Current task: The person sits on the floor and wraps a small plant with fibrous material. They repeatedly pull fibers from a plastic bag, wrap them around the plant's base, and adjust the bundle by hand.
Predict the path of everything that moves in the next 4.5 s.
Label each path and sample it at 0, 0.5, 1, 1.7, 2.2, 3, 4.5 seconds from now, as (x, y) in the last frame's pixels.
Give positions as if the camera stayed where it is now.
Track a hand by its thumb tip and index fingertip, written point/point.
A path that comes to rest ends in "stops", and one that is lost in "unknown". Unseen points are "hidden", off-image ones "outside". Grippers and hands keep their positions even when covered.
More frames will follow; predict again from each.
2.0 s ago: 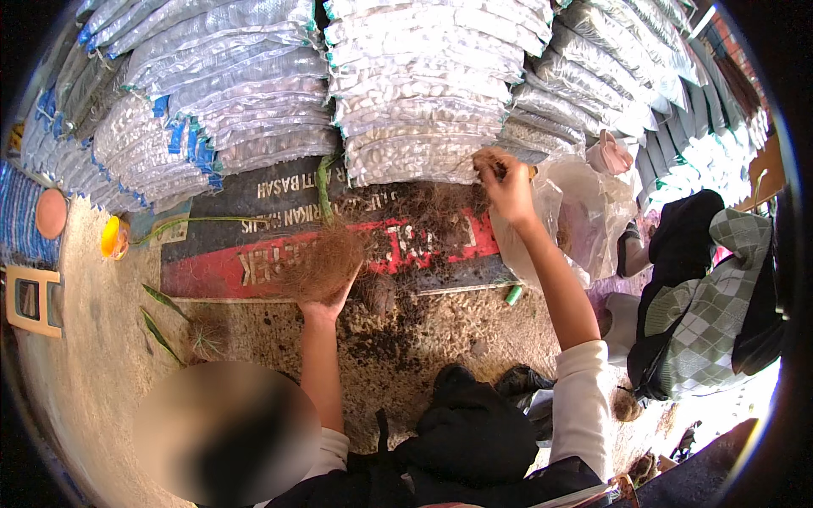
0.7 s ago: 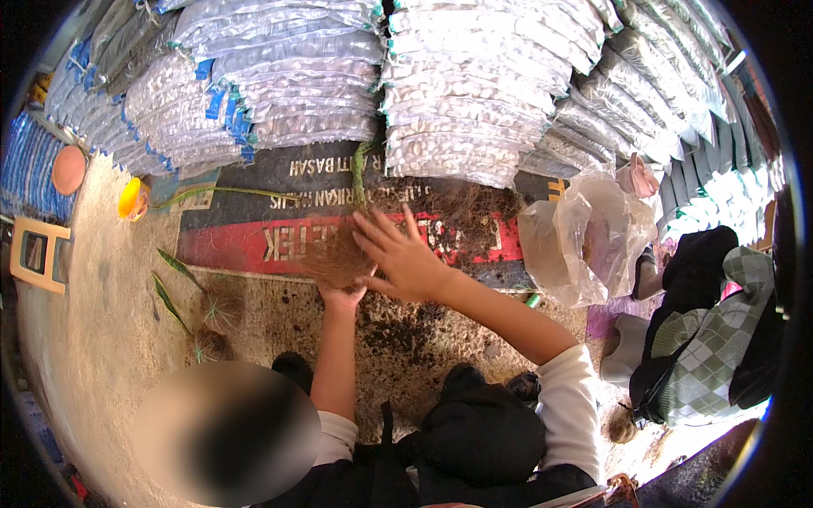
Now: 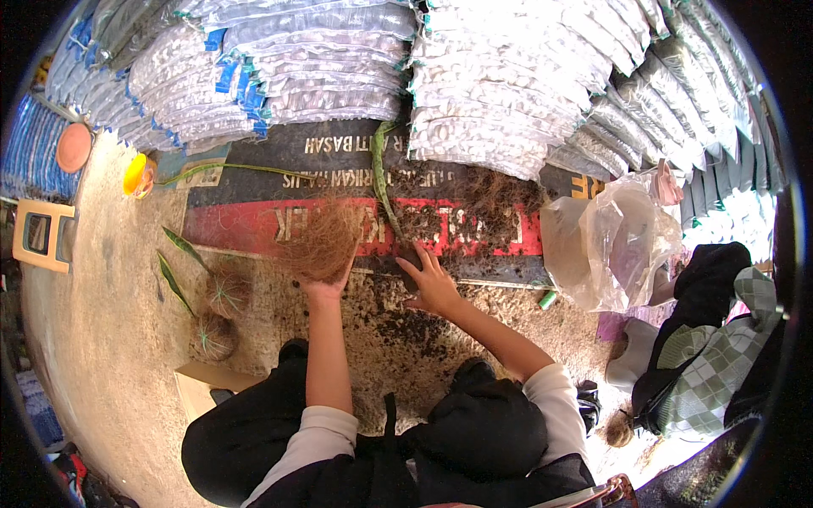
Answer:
snake plant with root ball: (410, 264) (417, 273) (514, 252) (412, 210) (380, 237) (377, 235) (355, 227)
large wad of brown coconut fiber: (320, 241) (323, 242) (298, 194) (367, 279) (348, 267) hidden hidden
left hand: (283, 244)/(317, 215) (288, 249)/(318, 222) (261, 205)/(305, 171) (314, 248)/(385, 214) (315, 243)/(376, 213) (323, 227)/(381, 199) (331, 228)/(358, 205)
right hand: (409, 300)/(400, 259) (412, 298)/(409, 259) (500, 304)/(510, 216) (396, 261)/(393, 167) (381, 279)/(358, 205) (377, 266)/(386, 212) (336, 319)/(306, 264)

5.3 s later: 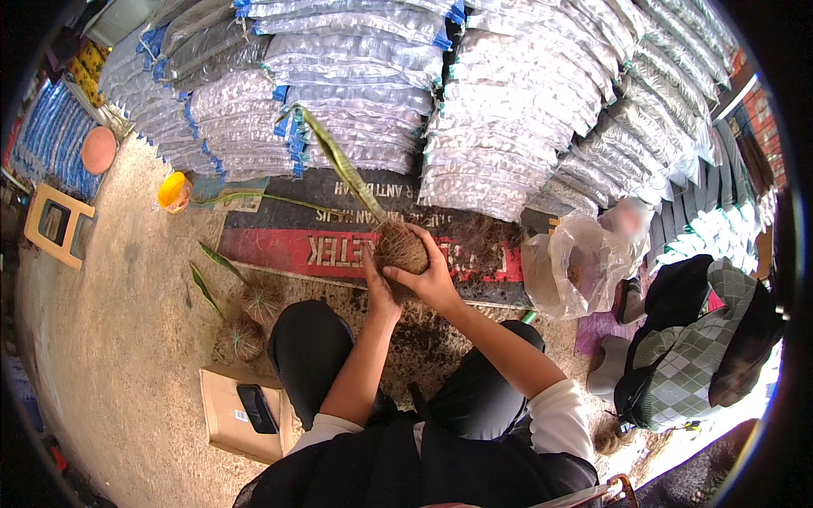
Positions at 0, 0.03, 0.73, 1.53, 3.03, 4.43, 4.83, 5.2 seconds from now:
snake plant with root ball: (400, 250) (402, 249) (401, 241) (393, 266) (371, 253) (394, 252) (399, 230) (391, 241)
left hand: (362, 247)/(386, 233) (362, 246)/(386, 233) (390, 255)/(373, 236) (366, 245)/(386, 234) (338, 237)/(361, 228) (369, 245)/(377, 234) (337, 259)/(340, 242) (358, 257)/(364, 245)
right hand: (391, 265)/(404, 227) (393, 264)/(405, 227) (397, 254)/(407, 226) (406, 252)/(404, 228) (410, 260)/(416, 249) (391, 258)/(397, 234) (407, 227)/(401, 228) (391, 246)/(394, 229)

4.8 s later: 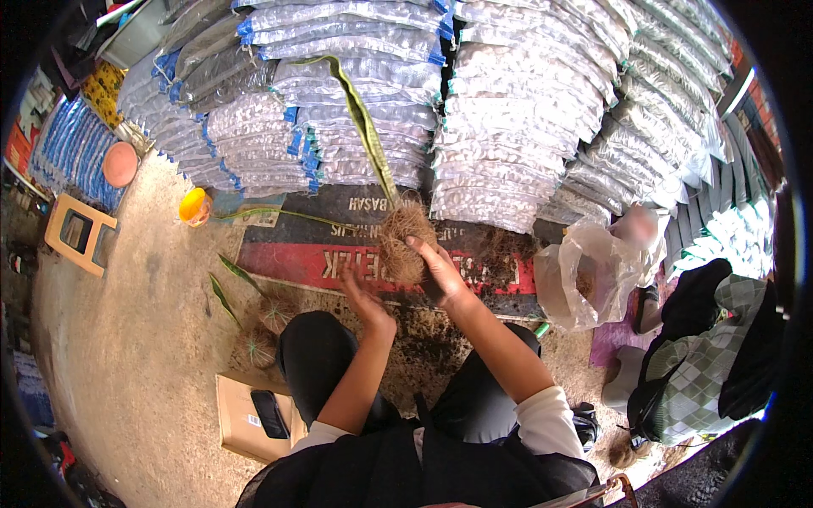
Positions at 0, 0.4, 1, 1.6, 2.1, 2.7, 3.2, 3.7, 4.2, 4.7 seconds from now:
snake plant with root ball: (406, 244) (399, 255) (398, 263) (388, 270) (395, 271) (419, 279) (481, 297) (466, 310) (472, 301) (466, 297)
tuft of brown coconut fiber: hidden hidden hidden hidden hidden hidden (584, 286) (568, 297) (600, 276) (629, 260)
left hand: (346, 272)/(350, 256) (366, 270)/(374, 259) (367, 258)/(384, 245) (363, 260)/(384, 246) (369, 255)/(389, 244) (396, 258)/(419, 250) (467, 273)/(482, 274) (455, 289)/(469, 289) (461, 279)/(477, 280) (453, 274)/(469, 276)
right hand: (413, 241)/(410, 242) (396, 260)/(402, 243) (395, 271)/(427, 246) (386, 290)/(385, 253) (395, 270)/(401, 238) (461, 262)/(465, 231) (595, 267)/(595, 264) (576, 283)/(585, 281) (616, 277)/(623, 264) (646, 265)/(654, 256)

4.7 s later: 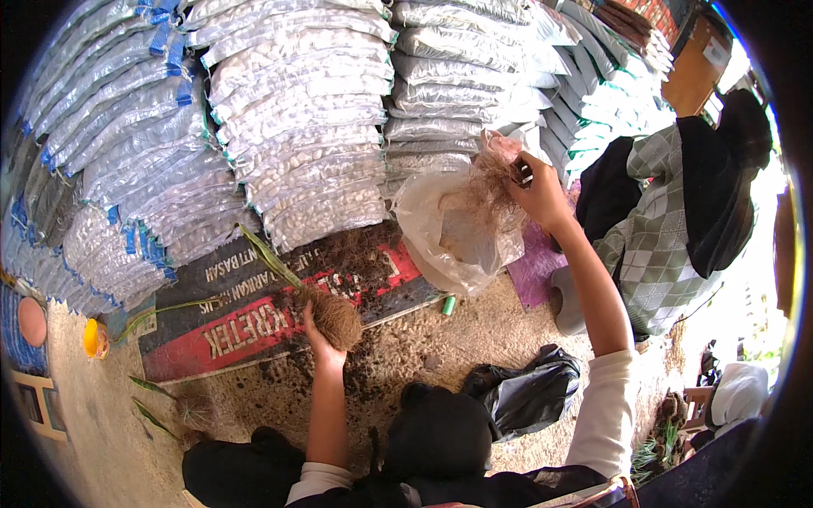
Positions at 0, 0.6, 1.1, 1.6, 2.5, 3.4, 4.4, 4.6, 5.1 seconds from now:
snake plant with root ball: (334, 319) (300, 307) (265, 324) (287, 317) (301, 319) (300, 302) (292, 324) (291, 322) (295, 309)
tuft of brown coconut fiber: (489, 188) (287, 185) (249, 298) hidden hidden hidden hidden hidden hidden
left hand: (306, 303)/(327, 296) (266, 299)/(286, 282) (250, 321)/(261, 297) (265, 330)/(278, 307) (278, 324)/(290, 305) (277, 322)/(287, 305) (265, 325)/(280, 304) (265, 327)/(279, 309) (278, 318)/(266, 296)
right hand: (513, 182)/(518, 167) (329, 203)/(310, 187) (263, 339)/(252, 313) (287, 326)/(282, 281) (296, 318)/(296, 291) (301, 327)/(307, 278) (289, 341)/(284, 298) (288, 347)/(283, 301) (298, 332)/(297, 292)

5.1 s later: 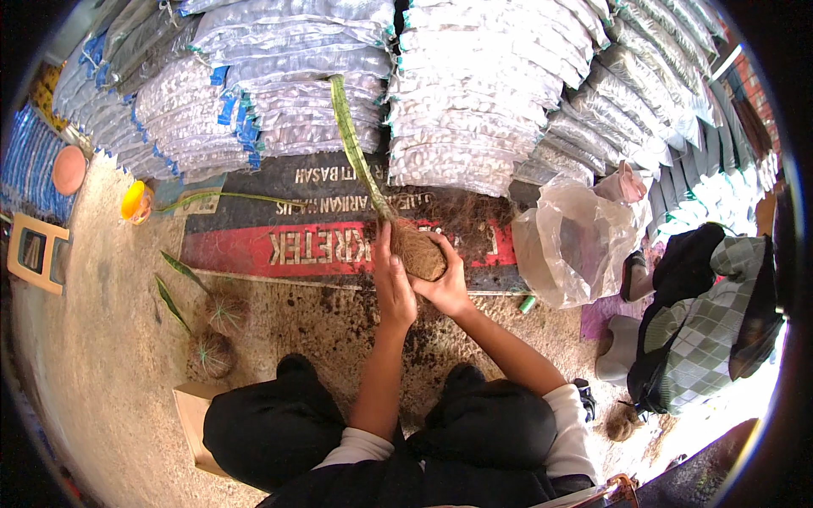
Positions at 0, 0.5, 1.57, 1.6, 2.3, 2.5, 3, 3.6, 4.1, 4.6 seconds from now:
snake plant with root ball: (415, 251) (401, 262) (381, 264) (382, 264) (390, 266) (397, 260) (404, 251) (386, 254) (398, 259) (402, 245)
left hand: (400, 255)/(388, 225) (378, 255)/(393, 243) (353, 253)/(363, 244) (354, 255)/(361, 246) (364, 265)/(370, 252) (370, 258)/(377, 247) (368, 268)/(385, 249) (359, 256)/(379, 236) (361, 259)/(383, 240) (353, 259)/(340, 240)
right hand: (406, 276)/(420, 234) (395, 279)/(410, 231) (430, 272)/(434, 254) (431, 267)/(435, 245) (418, 251)/(396, 251) (409, 260)/(402, 250) (409, 255)/(413, 236) (389, 285)/(402, 233) (396, 284)/(401, 229) (398, 271)/(410, 227)

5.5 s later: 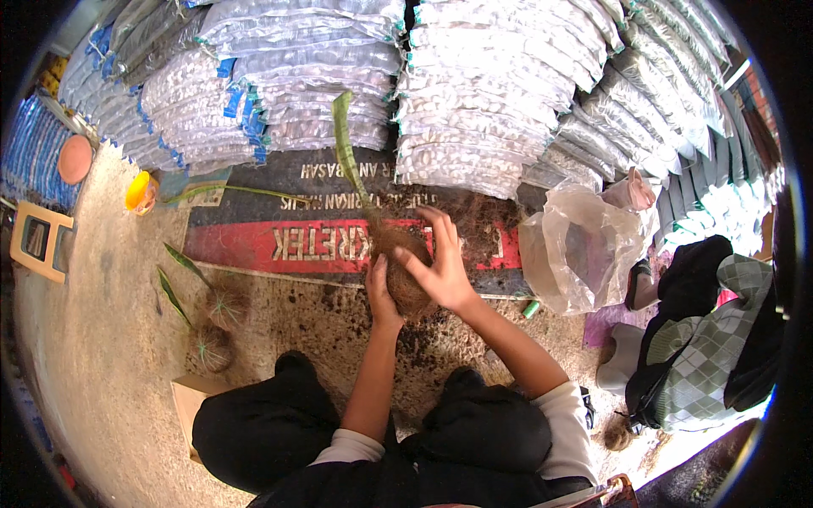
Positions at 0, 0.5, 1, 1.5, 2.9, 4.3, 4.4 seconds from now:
snake plant with root ball: (403, 267) (413, 275) (401, 266) (397, 269) (376, 262) (385, 265) (391, 268)
left hand: (374, 259)/(384, 246) (382, 258)/(390, 248) (385, 258)/(385, 250) (360, 259)/(375, 248) (352, 257)/(353, 246) (359, 265)/(373, 248) (359, 264)/(372, 249)
right hand: (399, 254)/(422, 211) (410, 237)/(412, 236) (388, 263)/(403, 224) (387, 280)/(397, 242) (402, 259)/(390, 254) (383, 273)/(391, 228) (387, 278)/(392, 235)

